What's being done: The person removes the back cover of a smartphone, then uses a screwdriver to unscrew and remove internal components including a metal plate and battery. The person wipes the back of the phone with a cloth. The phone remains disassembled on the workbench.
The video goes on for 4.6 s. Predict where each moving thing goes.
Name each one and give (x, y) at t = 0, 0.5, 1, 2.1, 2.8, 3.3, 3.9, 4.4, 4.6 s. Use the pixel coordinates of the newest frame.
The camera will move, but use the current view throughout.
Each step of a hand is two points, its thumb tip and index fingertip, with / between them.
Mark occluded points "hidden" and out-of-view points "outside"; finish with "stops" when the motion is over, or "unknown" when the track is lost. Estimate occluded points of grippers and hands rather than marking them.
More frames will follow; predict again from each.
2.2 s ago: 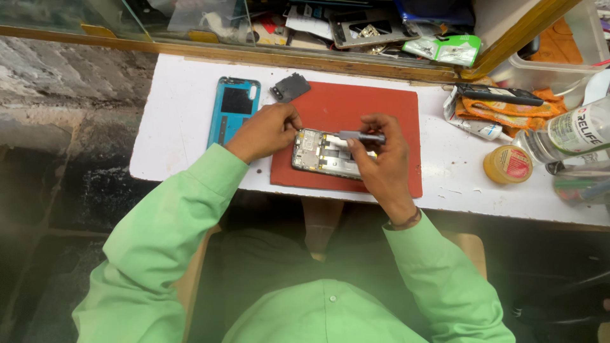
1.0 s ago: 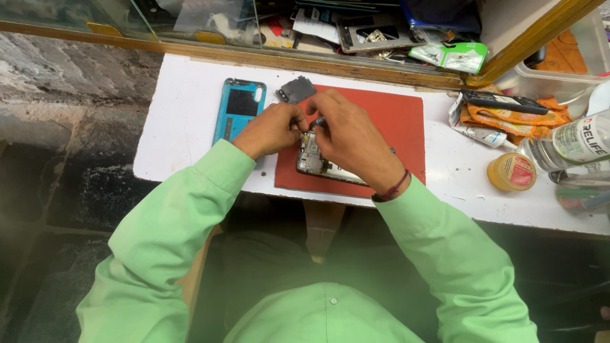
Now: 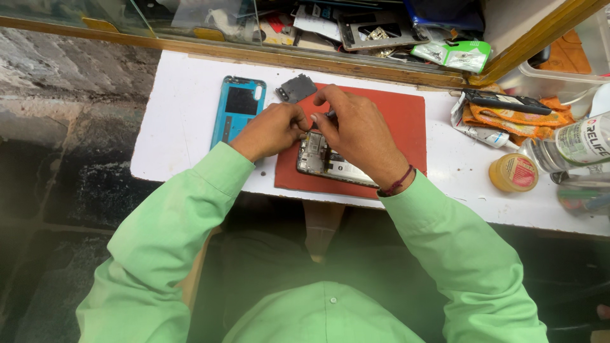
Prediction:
grey precision screwdriver: (326, 116) (326, 116) (324, 117) hidden (311, 110) (312, 108) (313, 113) stops
right hand: (315, 116)/(321, 102) (315, 118)/(319, 102) (315, 118)/(318, 101) (300, 112)/(305, 105) (299, 114)/(312, 99) (297, 111)/(313, 101) (305, 122)/(297, 104) (305, 102)/(310, 97) (302, 121)/(308, 99)

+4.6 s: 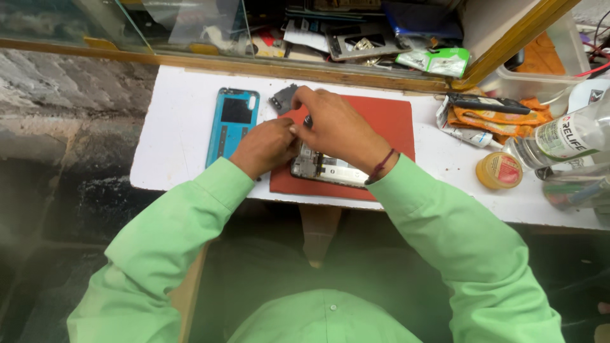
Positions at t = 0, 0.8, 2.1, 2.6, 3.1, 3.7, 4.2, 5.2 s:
grey precision screwdriver: (308, 122) (440, 152) (430, 153) stops
opened smartphone chassis: (335, 165) (337, 164) (339, 154) stops
small black speaker module: hidden (382, 167) (382, 167) (382, 167) (382, 167) (382, 158) (381, 160) (371, 150)
left hand: (301, 139)/(298, 136) (300, 140)/(294, 142) (320, 177)/(304, 119) (317, 178)/(303, 117) (318, 180)/(304, 119) (321, 183)/(304, 124) (319, 176)/(300, 115) (320, 170)/(308, 123)
right hand: (296, 128)/(301, 107) (439, 157)/(445, 149) (335, 189)/(338, 183) (320, 178)/(325, 171) (379, 165)/(390, 150) (368, 153)/(381, 153) (378, 149)/(386, 134) (363, 143)/(374, 118)

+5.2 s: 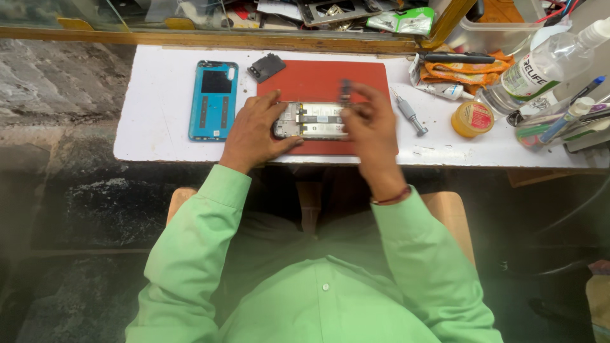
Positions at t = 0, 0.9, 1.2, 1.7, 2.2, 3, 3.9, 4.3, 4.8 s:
teal phone back cover: (213, 100) (213, 100) (213, 97) (193, 94) stops
small black speaker module: (345, 94) (209, 83) (190, 78) stops
small charging circuit board: hidden (358, 122) (358, 122) (358, 122) (358, 122) (358, 122) (361, 111) (283, 93) (200, 108)
left hand: (305, 142)/(289, 97) (273, 105)/(254, 84) (240, 112)/(195, 85) (292, 129)/(278, 99) (327, 143)/(334, 124) (325, 141)/(326, 124) (324, 139)/(323, 122) (323, 139)/(324, 119) (329, 136)/(329, 104)
right hand: (343, 110)/(352, 86) (377, 128)/(375, 125) (395, 128)/(395, 124) (371, 111)/(358, 113) (367, 110)/(355, 111) (369, 126)/(374, 118) (367, 114)/(371, 118) (291, 91)/(298, 94) (221, 72)/(221, 74)

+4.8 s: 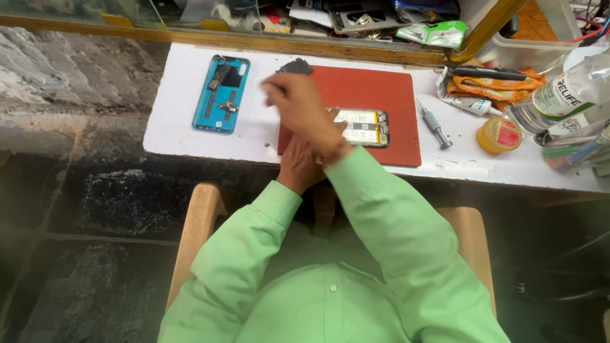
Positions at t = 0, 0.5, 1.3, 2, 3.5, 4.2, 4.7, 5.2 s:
opened smartphone chassis: (348, 127) (341, 127) (341, 127) (343, 126) (427, 90) (438, 95) (391, 104) (389, 106)
silver-backed display panel: hidden hidden hidden hidden (358, 117) (296, 124) (278, 126) (283, 123)
left hand: (349, 143)/(351, 111) (321, 149)/(310, 98) (317, 148)/(308, 94) (320, 149)/(308, 96) (354, 115)/(334, 74) (270, 94)/(249, 75) (263, 69)/(256, 67) (279, 56)/(277, 52)
right hand: (250, 73)/(249, 75) (408, 138)/(407, 135) (318, 135)/(319, 128) (335, 121)/(332, 114) (406, 101)/(406, 102) (437, 97)/(428, 91) (390, 105)/(413, 85) (398, 106)/(402, 103)

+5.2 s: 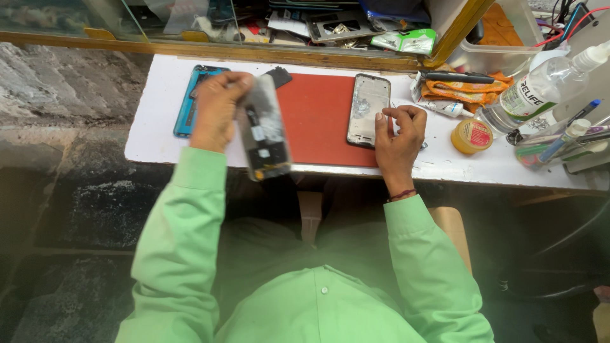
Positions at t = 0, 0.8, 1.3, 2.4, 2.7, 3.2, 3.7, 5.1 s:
opened smartphone chassis: (369, 111) (369, 111) (369, 111) (368, 109) (360, 114) (322, 124) (322, 129) (317, 132)
black motherboard cover plate: (277, 76) (277, 76) (277, 76) (225, 80) (231, 83) stops
silver-backed display panel: (263, 129) (155, 109) stops
left hand: (259, 65)/(257, 61) (159, 54)/(145, 39) (200, 78)/(200, 84) (277, 82)/(266, 72) (332, 84)/(326, 75) (299, 109)/(298, 111) (292, 130)/(282, 124) (280, 132)/(277, 119)
right hand: (377, 111)/(382, 108) (381, 113)/(379, 110) (371, 115)/(381, 131) (339, 125)/(375, 103) (345, 136)/(367, 109) (345, 152)/(346, 129) (442, 126)/(452, 116) outside

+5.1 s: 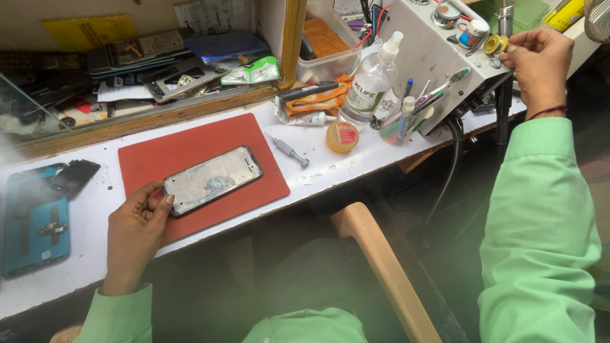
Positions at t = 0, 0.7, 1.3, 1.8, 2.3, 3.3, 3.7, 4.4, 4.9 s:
opened smartphone chassis: (213, 181) (209, 182) (209, 182) (219, 177) (226, 175) (228, 178) (233, 180) (238, 171) (216, 169)
small metal scraper blade: hidden (480, 46) (340, 147) (369, 157) (367, 159) (256, 149) (239, 158) (188, 196) (247, 154)
left hand: (171, 199)/(163, 186) (165, 200)/(158, 189) (165, 200)/(159, 187) (204, 212)/(160, 174) (207, 211)/(164, 171) (222, 218)/(182, 177) (230, 220)/(186, 180) (218, 212)/(187, 178) (191, 199)/(161, 153)
right hand: (503, 31)/(504, 22) (481, 32)/(491, 8) (341, 153)/(342, 136) (364, 157)/(364, 151) (369, 161)/(367, 153) (256, 153)/(259, 146) (236, 162)/(236, 155) (195, 199)/(192, 192) (251, 156)/(250, 151)

